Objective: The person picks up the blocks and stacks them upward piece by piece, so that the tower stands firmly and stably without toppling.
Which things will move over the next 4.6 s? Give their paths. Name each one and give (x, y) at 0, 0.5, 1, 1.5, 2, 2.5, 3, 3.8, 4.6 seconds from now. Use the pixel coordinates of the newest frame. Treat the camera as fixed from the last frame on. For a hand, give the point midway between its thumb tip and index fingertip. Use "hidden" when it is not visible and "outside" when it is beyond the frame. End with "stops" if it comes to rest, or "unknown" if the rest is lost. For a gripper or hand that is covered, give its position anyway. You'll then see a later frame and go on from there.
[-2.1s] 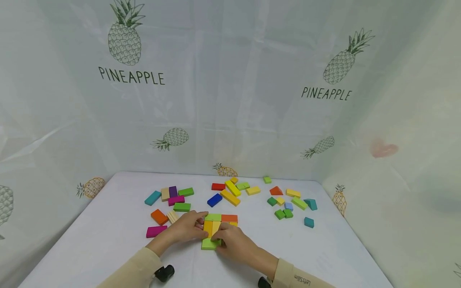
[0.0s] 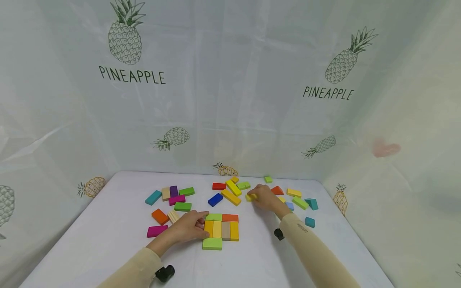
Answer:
pale yellow short block: (251, 197) (253, 202) (250, 215) (240, 238) (231, 245) stops
right hand: (252, 201) (253, 206) (250, 220) (237, 244) (231, 251) (229, 250) (229, 250) (246, 198) (242, 194)

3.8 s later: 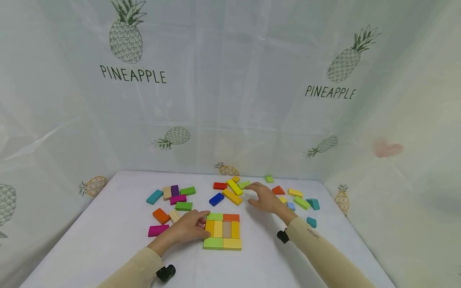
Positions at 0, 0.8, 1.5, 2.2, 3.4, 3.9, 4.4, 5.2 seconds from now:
light green short block: (244, 184) (245, 188) (249, 192) (250, 201) (244, 215) (234, 226) stops
right hand: (247, 197) (244, 193) (250, 196) (250, 205) (242, 220) (231, 231) stops

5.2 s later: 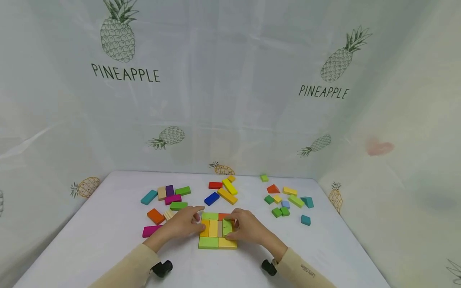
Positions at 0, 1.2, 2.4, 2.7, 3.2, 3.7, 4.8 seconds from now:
dark blue block: (212, 198) (212, 198) (209, 211) (210, 223) stops
left hand: (204, 221) (215, 200) (212, 215) (212, 227) (212, 231) stops
right hand: (223, 232) (225, 231) (225, 231) (225, 231) (225, 231) (225, 230) (236, 203)

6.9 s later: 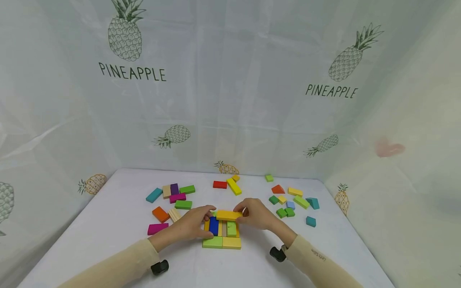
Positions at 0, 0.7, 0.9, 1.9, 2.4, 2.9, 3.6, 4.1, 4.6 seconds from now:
right hand: (235, 219) (230, 222) (229, 222) (228, 223) (235, 206) (234, 192) (239, 192) (242, 195) (243, 200)

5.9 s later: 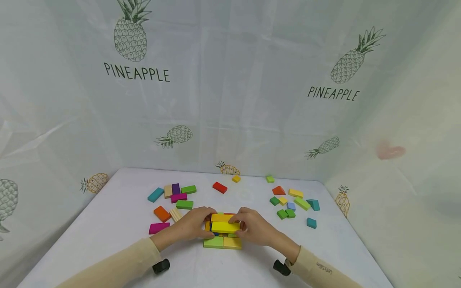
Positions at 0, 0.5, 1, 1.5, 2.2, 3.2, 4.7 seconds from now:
right hand: (232, 232) (229, 229) (228, 230) (228, 229) (230, 229) (229, 201) (226, 196)

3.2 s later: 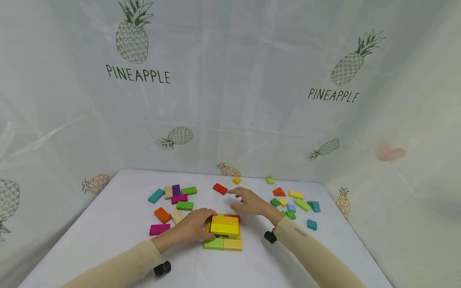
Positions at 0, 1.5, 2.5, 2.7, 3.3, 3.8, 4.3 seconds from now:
red rectangular block: (220, 189) (225, 195) (231, 202) (236, 201) (233, 220) stops
right hand: (229, 202) (226, 197) (229, 205) (233, 204) (229, 224) stops

